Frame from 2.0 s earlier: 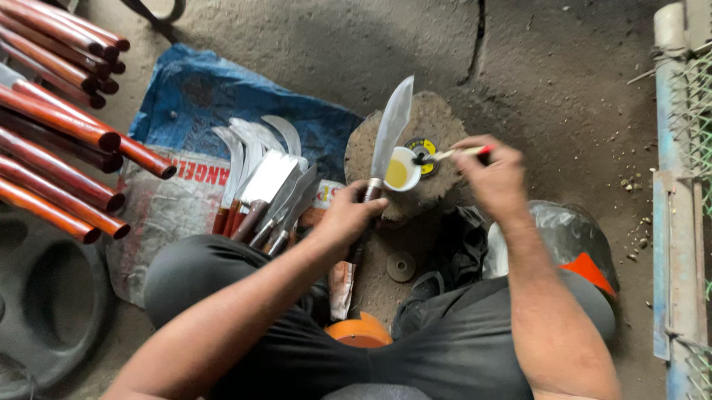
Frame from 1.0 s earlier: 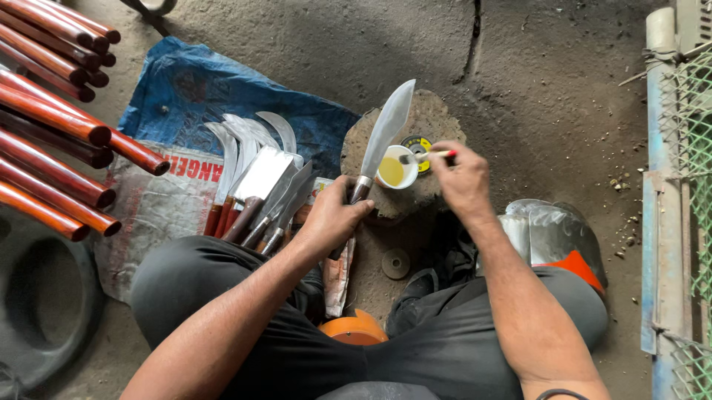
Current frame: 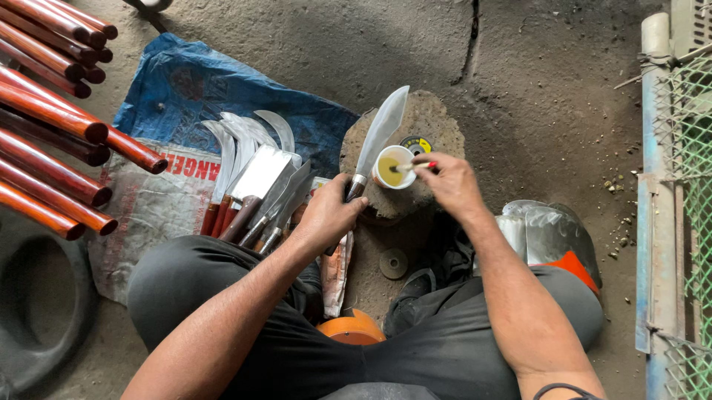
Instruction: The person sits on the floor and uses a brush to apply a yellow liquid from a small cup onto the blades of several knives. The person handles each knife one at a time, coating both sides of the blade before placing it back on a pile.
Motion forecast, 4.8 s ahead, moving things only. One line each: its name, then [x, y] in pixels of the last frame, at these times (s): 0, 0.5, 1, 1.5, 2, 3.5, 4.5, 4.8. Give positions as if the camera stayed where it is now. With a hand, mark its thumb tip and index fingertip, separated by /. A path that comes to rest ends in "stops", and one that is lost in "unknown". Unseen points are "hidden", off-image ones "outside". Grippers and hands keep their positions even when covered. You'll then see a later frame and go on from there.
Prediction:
large knife with dark wooden handle: [365, 167] [378, 179] [381, 183] [380, 179] [379, 177] [385, 177] stops
paintbrush with red-tipped cream handle: [414, 167] [488, 143] [474, 147] [448, 159] [437, 173] [483, 145] [449, 160] [525, 118]
left hand: [365, 202]/[354, 189] [369, 214]/[358, 197] [367, 220]/[356, 206] [366, 218]/[362, 195] [365, 215]/[357, 199] [372, 214]/[372, 204] [371, 217]/[369, 192] [372, 216]/[359, 199]
right hand: [417, 173]/[416, 164] [510, 136]/[510, 132] [477, 146]/[476, 145] [462, 156]/[465, 151] [450, 172]/[449, 164] [500, 142]/[501, 139] [458, 160]/[461, 155] [530, 116]/[533, 112]

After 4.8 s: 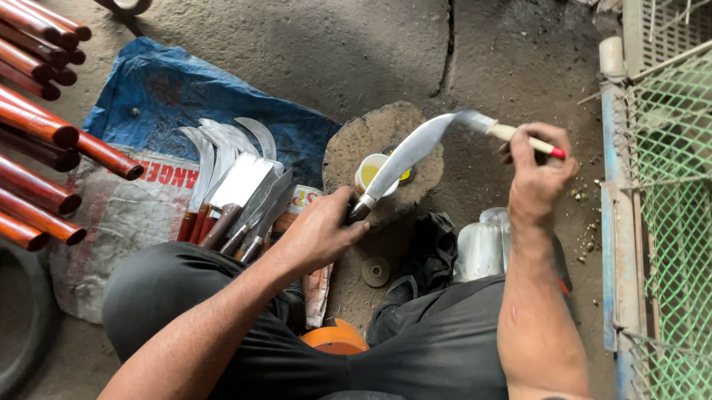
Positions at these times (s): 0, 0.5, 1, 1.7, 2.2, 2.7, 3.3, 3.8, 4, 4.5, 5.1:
large knife with dark wooden handle: [376, 189] [374, 184] [374, 185] [373, 186] [374, 187] [384, 181] [355, 174] [345, 172] [345, 173] [343, 187] [376, 189]
paintbrush with red-tipped cream handle: [510, 133] [508, 130] [497, 136] [486, 140] [531, 127] [475, 167] [458, 150] [404, 175] [402, 177] [433, 170] [448, 185]
left hand: [365, 225]/[351, 208] [362, 219]/[355, 211] [361, 219]/[356, 192] [357, 221]/[357, 190] [358, 224]/[354, 197] [371, 210]/[372, 201] [359, 188]/[358, 191] [349, 182]/[347, 187] [351, 183]/[347, 188] [346, 201]/[352, 205] [376, 212]/[374, 202]
right hand: [514, 132]/[517, 129] [513, 131]/[517, 126] [500, 134]/[505, 130] [494, 141]/[498, 138] [541, 129]/[546, 128] [487, 167]/[488, 163] [463, 149]/[462, 144] [403, 178]/[405, 166] [401, 180]/[403, 170] [444, 166]/[442, 165] [455, 187]/[460, 178]

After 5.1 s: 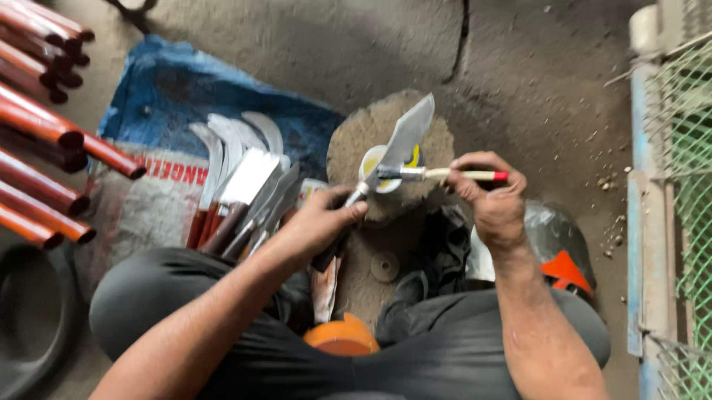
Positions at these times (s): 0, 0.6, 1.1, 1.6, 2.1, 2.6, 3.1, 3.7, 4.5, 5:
paintbrush with red-tipped cream handle: [443, 174] [458, 160] [478, 138] [474, 143] [495, 136] [529, 110] [423, 188] [475, 136] [515, 119] [431, 187]
left hand: [368, 204]/[368, 193] [369, 211]/[371, 202] [361, 220]/[362, 209] [352, 210]/[361, 203] [354, 213]/[363, 204] [360, 220]/[367, 209] [353, 214]/[356, 199] [358, 220]/[366, 206] [351, 213]/[362, 207] [348, 208]/[360, 196]
right hand: [450, 176]/[455, 166] [465, 164]/[468, 161] [489, 140]/[490, 139] [485, 145]/[488, 143] [516, 135]/[513, 138] [543, 115]/[548, 114] [429, 195]/[434, 183] [480, 144]/[488, 136] [526, 122]/[533, 118] [439, 192]/[445, 182]

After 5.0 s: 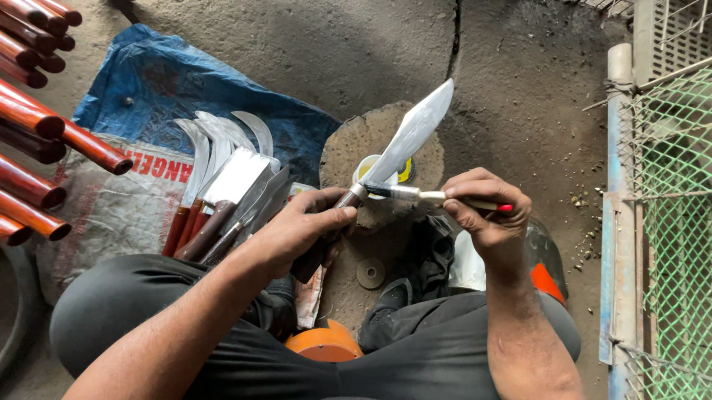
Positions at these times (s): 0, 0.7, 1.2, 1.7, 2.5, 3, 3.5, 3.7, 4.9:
large knife with dark wooden handle: [370, 179] [377, 192] [391, 205] [385, 198] [381, 187] [385, 192] [378, 179] [377, 180] [380, 187]
paintbrush with red-tipped cream handle: [437, 198] [500, 163] [577, 138] [522, 154] [461, 176] [539, 145] [443, 189] [459, 169] [515, 145]
left hand: [352, 214]/[361, 201] [356, 223]/[368, 214] [364, 235]/[372, 218] [363, 229]/[372, 216] [356, 223]/[357, 189] [360, 224]/[364, 193] [357, 211]/[363, 198] [357, 211]/[365, 199] [362, 220]/[368, 209]
right hand: [445, 203]/[451, 194] [515, 168]/[522, 163] [590, 142]/[599, 140] [532, 157]/[538, 157] [462, 184]/[471, 173] [540, 144]/[550, 144] [450, 197]/[455, 185] [465, 181]/[471, 171] [524, 154]/[532, 146]

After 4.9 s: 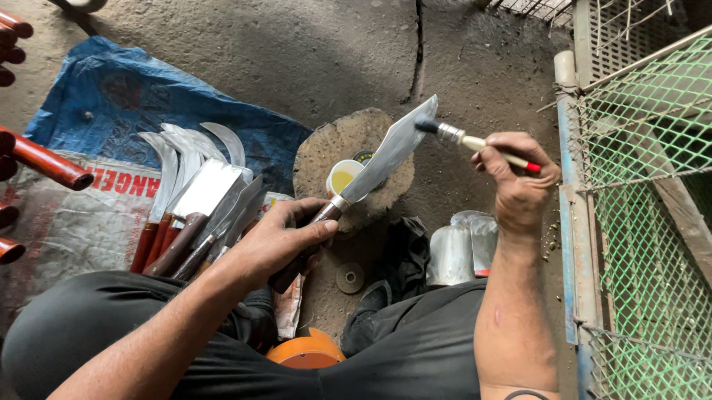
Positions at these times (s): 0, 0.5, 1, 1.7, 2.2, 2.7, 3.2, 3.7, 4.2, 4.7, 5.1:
large knife with dark wooden handle: [353, 192] [350, 189] [345, 187] [351, 188] [354, 189] [350, 191] [345, 186] [353, 195] [357, 198] [362, 204] [356, 201]
paintbrush with red-tipped cream handle: [476, 144] [459, 169] [425, 176] [463, 158] [429, 163] [488, 142] [432, 165] [484, 145] [462, 159] [514, 131] [438, 191]
left hand: [336, 226]/[342, 215] [341, 232]/[332, 200] [338, 227]/[326, 212] [333, 213]/[347, 216] [328, 216]/[355, 223] [325, 219]/[342, 220] [320, 210]/[338, 212] [323, 222]/[339, 224] [327, 225]/[340, 229] stops
right hand: [485, 152]/[492, 144] [473, 177]/[477, 169] [431, 183]/[434, 174] [481, 160]/[482, 155] [444, 170]/[443, 162] [508, 148]/[502, 149] [445, 171]/[449, 166] [499, 149]/[503, 145] [476, 163]/[479, 161] [523, 144]/[532, 139] [449, 208]/[455, 198]

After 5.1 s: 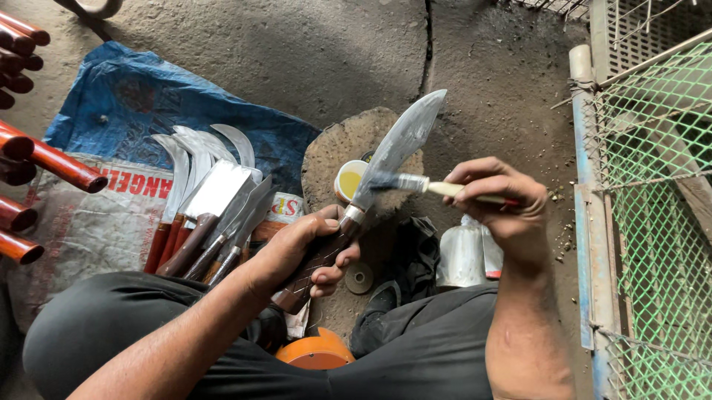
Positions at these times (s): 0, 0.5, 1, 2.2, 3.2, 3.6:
paintbrush with red-tipped cream handle: [445, 189] [480, 161] [504, 134] [463, 170] [483, 189] [520, 141]
right hand: [456, 206]/[462, 196] [496, 174]/[493, 182] [511, 147]/[513, 150] [474, 179]/[481, 171] [504, 193]/[514, 184] [537, 146]/[545, 145]

